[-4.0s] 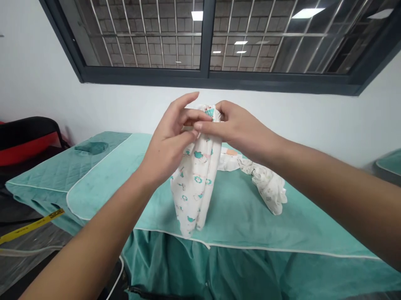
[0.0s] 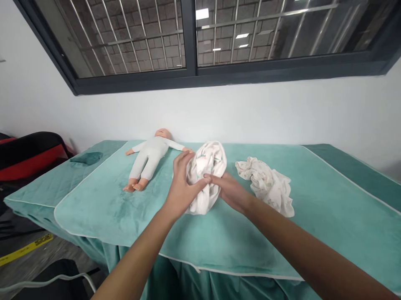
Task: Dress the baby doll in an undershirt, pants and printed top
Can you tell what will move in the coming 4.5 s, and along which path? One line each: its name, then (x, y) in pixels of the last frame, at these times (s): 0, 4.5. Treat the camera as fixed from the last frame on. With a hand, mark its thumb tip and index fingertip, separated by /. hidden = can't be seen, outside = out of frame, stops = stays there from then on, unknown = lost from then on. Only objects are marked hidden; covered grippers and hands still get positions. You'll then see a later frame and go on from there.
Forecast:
white long-sleeved printed baby top: (206, 175) (176, 203)
right hand: (204, 175)/(197, 163) (186, 174)/(182, 167)

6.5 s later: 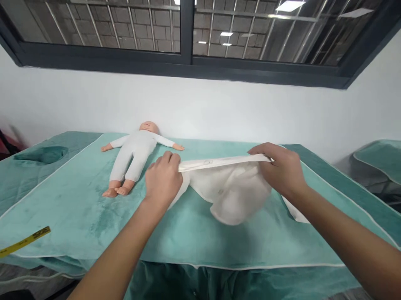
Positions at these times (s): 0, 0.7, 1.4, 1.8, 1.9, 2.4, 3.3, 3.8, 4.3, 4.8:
white long-sleeved printed baby top: (229, 185) (205, 196) (200, 181) (200, 176) (200, 174) (198, 174) (203, 173) stops
left hand: (172, 169)/(178, 166) (178, 176)/(183, 166) (188, 169)/(185, 158) (190, 163)/(187, 156) (190, 162)/(187, 154) (190, 161)/(187, 156) (188, 161)/(187, 158) stops
right hand: (265, 162)/(250, 158) (223, 171)/(217, 167) (209, 170)/(212, 158) (208, 163)/(210, 154) (207, 161)/(210, 152) (209, 163)/(208, 158) (248, 170)/(254, 175) (246, 155)/(251, 156) (249, 149)/(251, 152) (245, 154)/(247, 154)

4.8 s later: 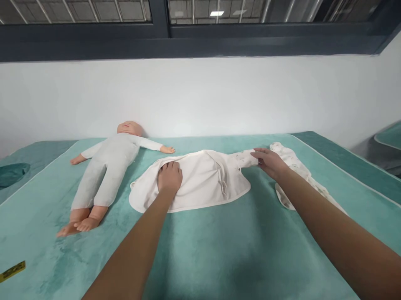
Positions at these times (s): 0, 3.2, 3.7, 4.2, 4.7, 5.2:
right hand: (250, 154)/(252, 153) (250, 175)/(247, 169) (250, 175)/(247, 169) (250, 175)/(247, 169) (244, 172)/(240, 166) (169, 180)/(178, 168)

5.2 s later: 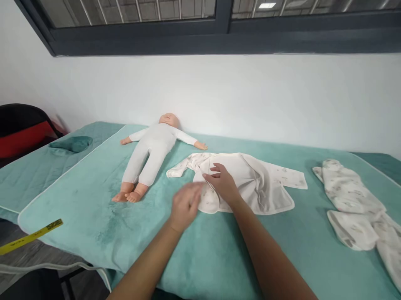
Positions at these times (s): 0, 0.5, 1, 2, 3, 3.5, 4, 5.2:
white long-sleeved printed baby top: (239, 182) (240, 180) (240, 181) (242, 182) (238, 183) (235, 182) (236, 182) (231, 183)
left hand: (197, 192)/(201, 185) (167, 162)/(169, 162) (175, 162)/(177, 154) (202, 199)/(203, 189) (197, 205)/(193, 217) (191, 202)/(189, 211) (197, 203)/(197, 200) (186, 203)/(195, 201)
right hand: (204, 175)/(211, 165) (211, 177)/(210, 179) (214, 170)/(215, 169) (227, 170)/(233, 178) (210, 166)/(205, 167) (199, 182)/(198, 172) (199, 167)/(196, 158) (229, 202)/(224, 191)

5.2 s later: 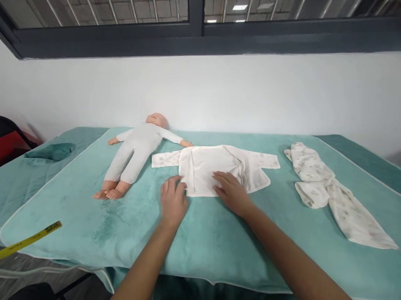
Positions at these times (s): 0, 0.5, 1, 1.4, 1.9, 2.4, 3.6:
left hand: (179, 193)/(187, 190) (190, 197)/(201, 191) (190, 193)/(193, 195) (191, 198)/(198, 194) (190, 196)/(193, 196) (189, 194)/(191, 199) (174, 174)/(176, 178)
right hand: (217, 187)/(212, 178) (249, 194)/(239, 191) (251, 191)/(248, 197) (243, 197)/(236, 197) (235, 199)/(232, 200) (251, 187)/(250, 188) (257, 184)/(252, 179)

